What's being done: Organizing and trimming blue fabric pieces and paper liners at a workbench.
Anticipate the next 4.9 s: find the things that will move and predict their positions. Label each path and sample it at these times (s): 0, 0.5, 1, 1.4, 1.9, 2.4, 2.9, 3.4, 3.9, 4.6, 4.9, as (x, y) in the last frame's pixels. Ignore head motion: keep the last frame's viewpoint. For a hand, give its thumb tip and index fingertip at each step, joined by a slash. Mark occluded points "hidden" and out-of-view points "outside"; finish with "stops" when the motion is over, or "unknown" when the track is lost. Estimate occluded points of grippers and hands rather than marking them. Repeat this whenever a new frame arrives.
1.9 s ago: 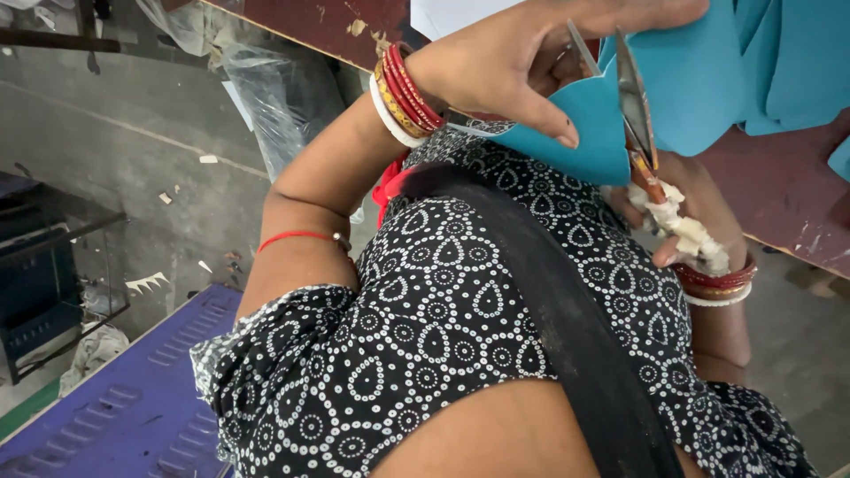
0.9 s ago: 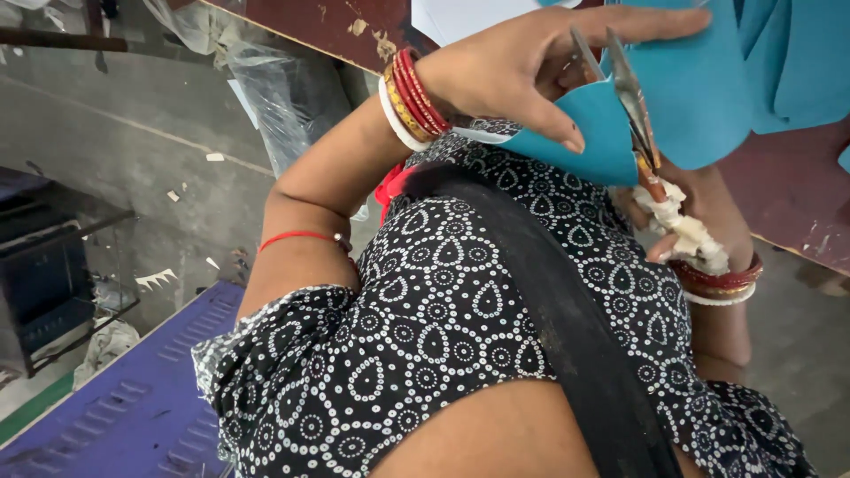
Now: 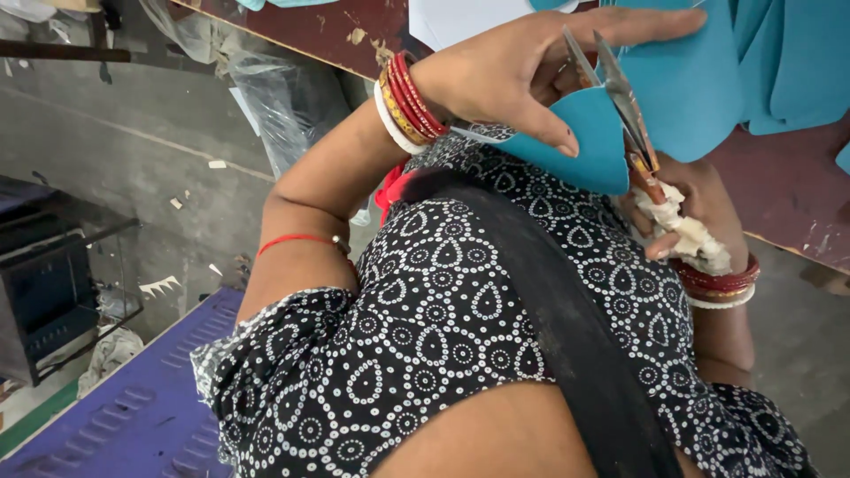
scissors with cloth-wrapped handles: (648, 179) (643, 185) (639, 183) (733, 208) (823, 159) (826, 167) (833, 186) stops
blue fabric piece with liner: (644, 106) (654, 123) (650, 122) (631, 92) (597, 84) (610, 117) (485, 38) hidden hidden hidden hidden
blue fabric piece: hidden hidden hidden hidden hidden hidden hidden hidden outside (578, 35) (572, 45)
left hand: (553, 144)/(646, 26) (574, 168)/(667, 43) (572, 166)/(660, 46) (553, 148)/(625, 27) (499, 140)/(588, 22) (550, 155)/(655, 50) (479, 2)/outside unknown
right hand: (651, 258)/(635, 201) (638, 261)/(631, 135) (641, 266)/(622, 151) (703, 226)/(695, 149) (804, 167)/(829, 150) (694, 126)/(692, 75) (692, 53)/(721, 37) (810, 39)/(814, 39) outside outside (629, 9)/outside

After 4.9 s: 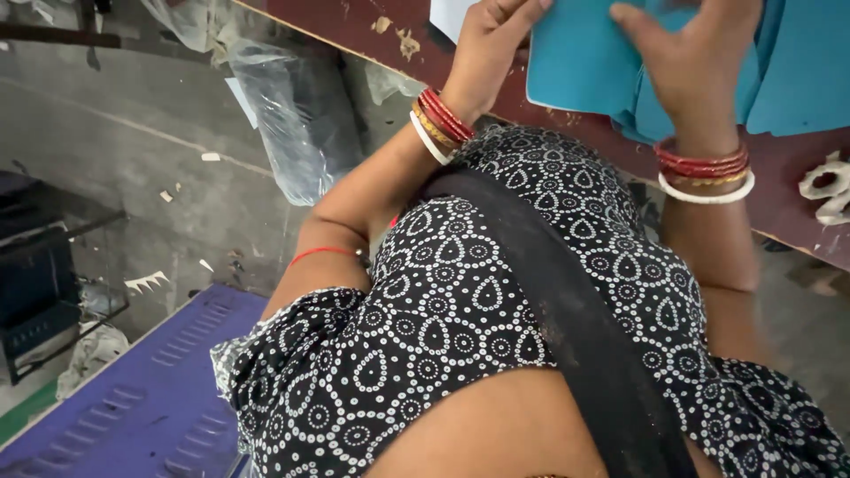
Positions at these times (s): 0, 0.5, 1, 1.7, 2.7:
blue fabric piece: (582, 56) (540, 124) hidden hidden hidden
blue fabric piece: hidden hidden hidden (601, 94) (492, 114)
left hand: (540, 2)/(555, 16) (570, 20)/(586, 31) (514, 8)/(516, 10) (549, 87)/(566, 86) (503, 65)/(501, 71)
right hand: (640, 21)/outside (619, 83)/(618, 63) (814, 65)/(839, 48) (629, 78)/(636, 53) (543, 107)/(584, 52)

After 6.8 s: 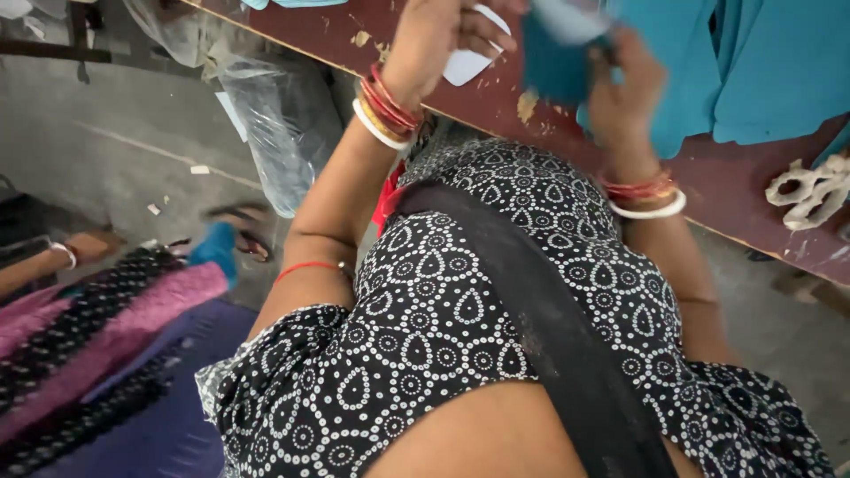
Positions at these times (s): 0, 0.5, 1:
blue fabric piece with liner: (563, 46) (473, 28) hidden
left hand: outside/(490, 2) (420, 19)/(416, 19) unknown
right hand: (593, 55)/(613, 24) (728, 50)/(761, 7) (650, 14)/(649, 19)

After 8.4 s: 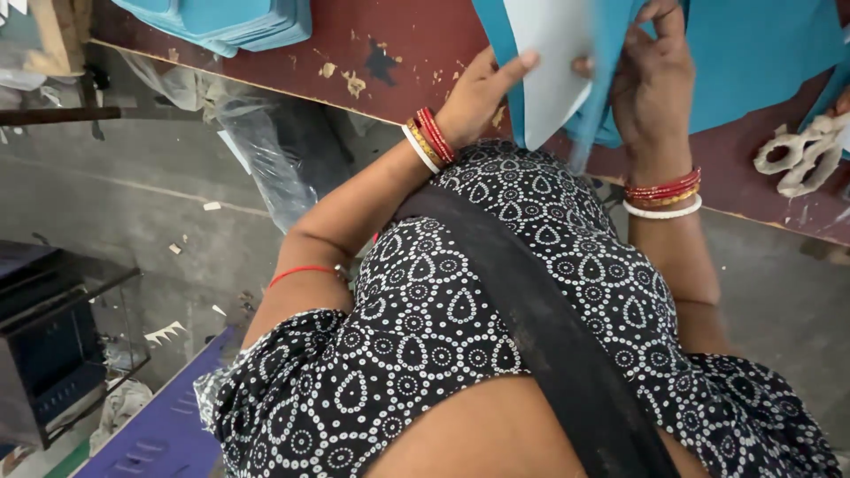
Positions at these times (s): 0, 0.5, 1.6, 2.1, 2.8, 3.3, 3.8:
bundle of blue fabric and liners: (538, 60) (564, 64) (593, 63) hidden hidden hidden hidden
blue fabric piece: (600, 73) (754, 46) hidden hidden hidden hidden hidden
bundle of blue fabric and liners: hidden hidden hidden hidden (486, 75) (549, 54) (534, 53)
left hand: (529, 55)/(544, 45) (531, 60)/(541, 54) (518, 46)/(529, 20) unknown
right hand: (627, 36)/(641, 17) (673, 47)/(692, 25) (632, 53)/(655, 24) (762, 45)/outside (528, 69)/(538, 7) (559, 43)/(569, 50) (550, 37)/(581, 7)

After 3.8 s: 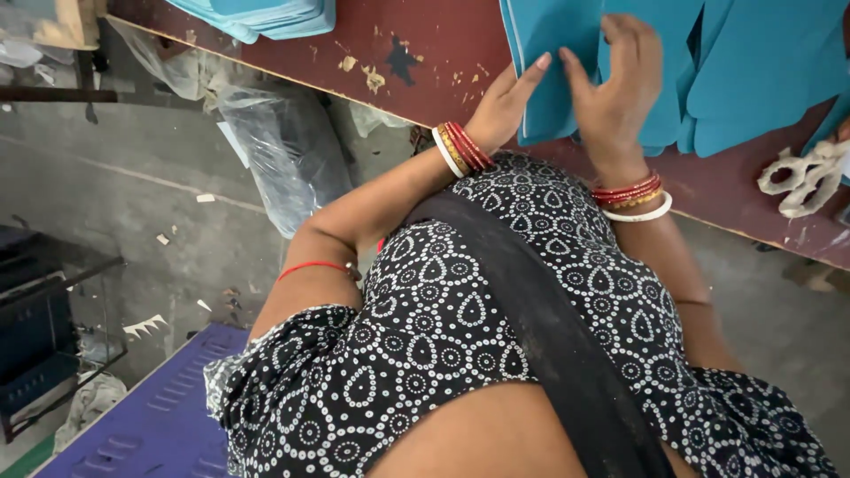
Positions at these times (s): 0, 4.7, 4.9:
right hand: (569, 52)/(603, 24) (614, 81)/(617, 62) (587, 59)/(608, 31)

